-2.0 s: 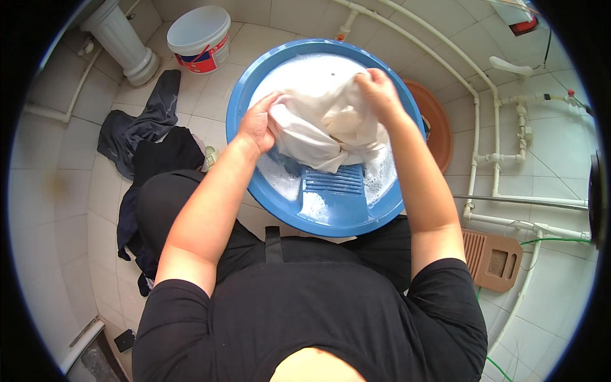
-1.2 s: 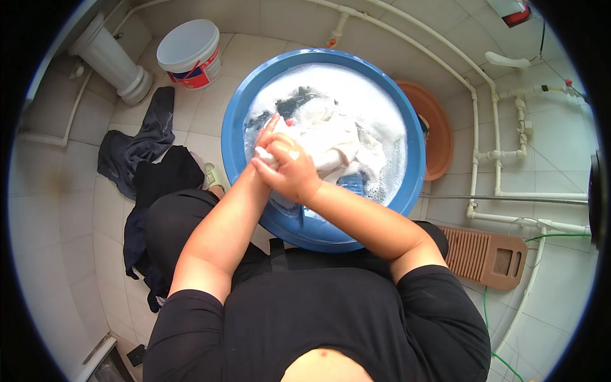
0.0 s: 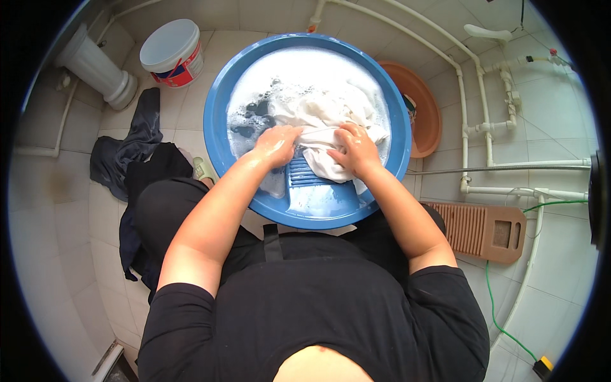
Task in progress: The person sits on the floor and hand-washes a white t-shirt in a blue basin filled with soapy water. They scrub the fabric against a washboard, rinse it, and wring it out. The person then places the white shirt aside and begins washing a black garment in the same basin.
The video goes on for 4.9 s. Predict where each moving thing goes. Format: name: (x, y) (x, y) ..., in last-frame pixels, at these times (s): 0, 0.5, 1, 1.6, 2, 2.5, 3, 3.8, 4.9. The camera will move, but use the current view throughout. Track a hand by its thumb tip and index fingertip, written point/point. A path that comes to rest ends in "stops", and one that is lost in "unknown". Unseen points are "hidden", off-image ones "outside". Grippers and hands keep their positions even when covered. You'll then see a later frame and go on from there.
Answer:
white t-shirt: (323, 129) (331, 139) (305, 106) (280, 127) (290, 124) (308, 122) (310, 138) (317, 124) (306, 148)
left hand: (295, 143)/(301, 129) (327, 141)/(325, 140) (250, 83)/(273, 80) (234, 107)/(252, 100) (258, 97)/(282, 99) (281, 110)/(296, 114) (307, 132)/(292, 113) (311, 82)/(313, 74) (299, 116)/(288, 115)
right hand: (335, 150)/(340, 132) (342, 157)/(354, 132) (347, 82)/(342, 72) (276, 109)/(280, 98) (260, 151)/(250, 139) (288, 125)/(295, 121) (318, 116)/(331, 105) (341, 94)/(331, 95) (313, 109)/(317, 109)

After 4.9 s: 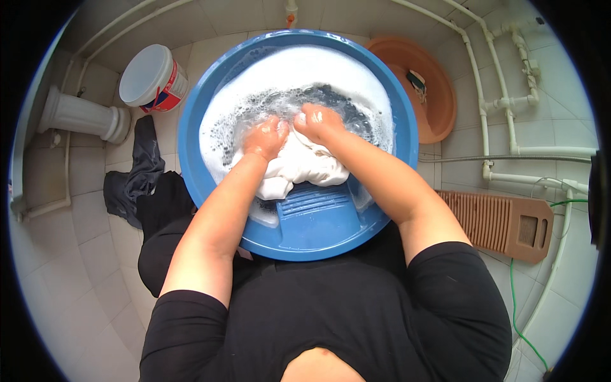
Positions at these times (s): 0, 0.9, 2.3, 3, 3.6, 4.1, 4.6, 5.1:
white t-shirt: (301, 160) (303, 147) (299, 122) (293, 113) (295, 114) (293, 144) (314, 135) (312, 135)
left hand: (287, 126)/(277, 125) (275, 126)/(278, 112) (253, 116)/(250, 110) (286, 141)/(263, 109) (277, 143)/(264, 117) (263, 156)/(269, 131) (268, 151)/(288, 146) (261, 152)/(282, 149)
right hand: (300, 117)/(306, 113) (327, 110)/(315, 114) (340, 86)/(332, 93) (316, 137)/(304, 98) (318, 102)/(316, 99) (331, 150)/(328, 117) (269, 175)/(283, 170) (267, 167)/(276, 169)

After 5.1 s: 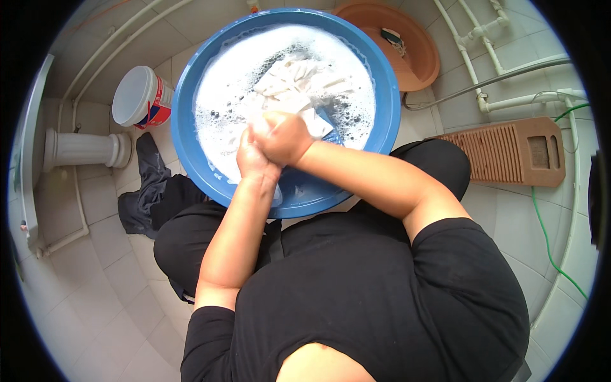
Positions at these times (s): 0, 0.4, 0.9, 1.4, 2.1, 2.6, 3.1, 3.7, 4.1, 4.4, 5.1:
white t-shirt: (289, 95) (287, 122) (239, 114) (245, 122) (261, 102) (251, 124) (251, 110) (265, 106) (273, 108) stops
left hand: (247, 125)/(267, 118) (273, 121)/(279, 117) (198, 138)/(204, 126) (219, 129)/(206, 120) (228, 127)/(243, 115) (214, 125)/(217, 125) (207, 118)/(226, 106) (243, 116)/(262, 102) (260, 134)/(240, 116) (248, 132)/(241, 113) (250, 129)/(240, 126)
right hand: (251, 131)/(262, 133) (271, 103)/(278, 100) (240, 80)/(236, 74) (238, 106)/(237, 96) (222, 141)/(231, 138) (230, 106)/(233, 87) (227, 141)/(221, 130) (250, 117)/(257, 107) (283, 100)/(296, 76) (290, 92)/(296, 76) (301, 76)/(313, 71)

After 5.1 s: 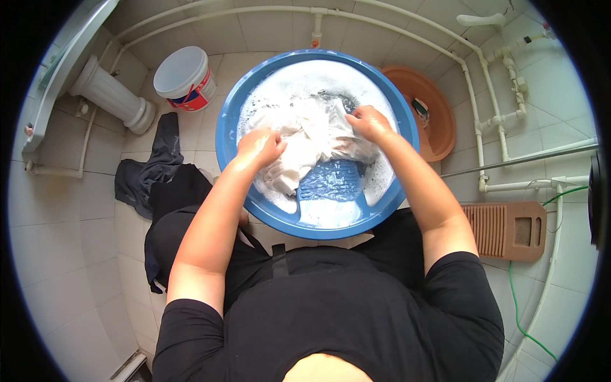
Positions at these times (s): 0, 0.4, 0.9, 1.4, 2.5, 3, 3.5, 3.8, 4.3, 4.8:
white t-shirt: (310, 138) (300, 150) (317, 142) (317, 132) (314, 146) (327, 169) (321, 171) (321, 168) (329, 161) (331, 176)
left hand: (286, 150)/(276, 144) (298, 145)/(278, 134) (312, 160)/(296, 127) (295, 118)/(290, 107) (277, 120)/(299, 118) (306, 140)/(313, 141) (310, 156)/(315, 149) (311, 148)/(315, 149) (307, 149)/(311, 143) (313, 215)/(302, 205)
right hand: (343, 120)/(352, 119) (313, 135)/(321, 118) (342, 104)/(340, 104) (371, 125)/(369, 127) (331, 115)/(311, 122) (329, 156)/(323, 154) (324, 174)/(334, 166) (325, 161)/(333, 161) (359, 132)/(347, 138) (358, 176)/(367, 151)

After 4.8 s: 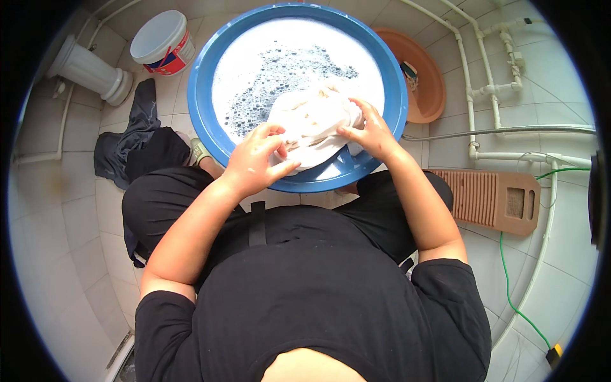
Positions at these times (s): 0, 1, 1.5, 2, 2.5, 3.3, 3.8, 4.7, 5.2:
white t-shirt: (313, 124) (431, 61) (408, 79) stops
black garment: (158, 151) (158, 151) (158, 151) (158, 151) (158, 151) (158, 151) (154, 192) (117, 107) (253, 51)
navy blue garment: (132, 246) (132, 246) (132, 246) (132, 246) (132, 246) (112, 311) (126, 323) (126, 323) hidden
left hand: (292, 164)/(281, 154) (293, 102)/(299, 92) (276, 109)/(278, 103) (84, 152)/(87, 140) (193, 232)/(161, 229) (131, 341)/(133, 346) (149, 256)/(141, 264) (33, 159)/(38, 130) (131, 44)/(157, 30)
right hand: (342, 126)/(353, 101) (473, 83)/(461, 73) (433, 77)/(427, 81) (321, 66)/(317, 60) (259, 75)/(258, 77) (238, 87)/(239, 91) (250, 94)/(250, 99) (271, 98)/(266, 96) (378, 35)/(368, 33)

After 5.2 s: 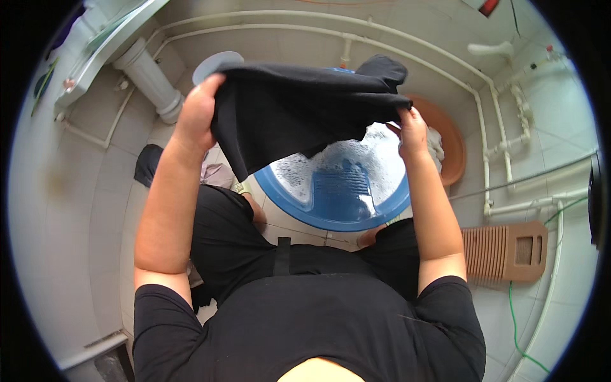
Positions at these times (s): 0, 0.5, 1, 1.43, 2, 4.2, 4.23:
black garment: (301, 107) (330, 148) (335, 139) (338, 143) (332, 140) (319, 165) (319, 164)
left hand: (222, 76)/(242, 73) (315, 169)/(306, 136) (319, 160)/(314, 145) (322, 150)/(312, 144) (309, 132)/(304, 127) (310, 142)/(303, 143) (309, 140)/(302, 141)
right hand: (401, 102)/(394, 101) (372, 149)/(381, 131) (346, 155)/(349, 133) (340, 145)/(347, 124) (337, 147)/(344, 137) (349, 141)/(356, 139) (351, 145)/(357, 141)

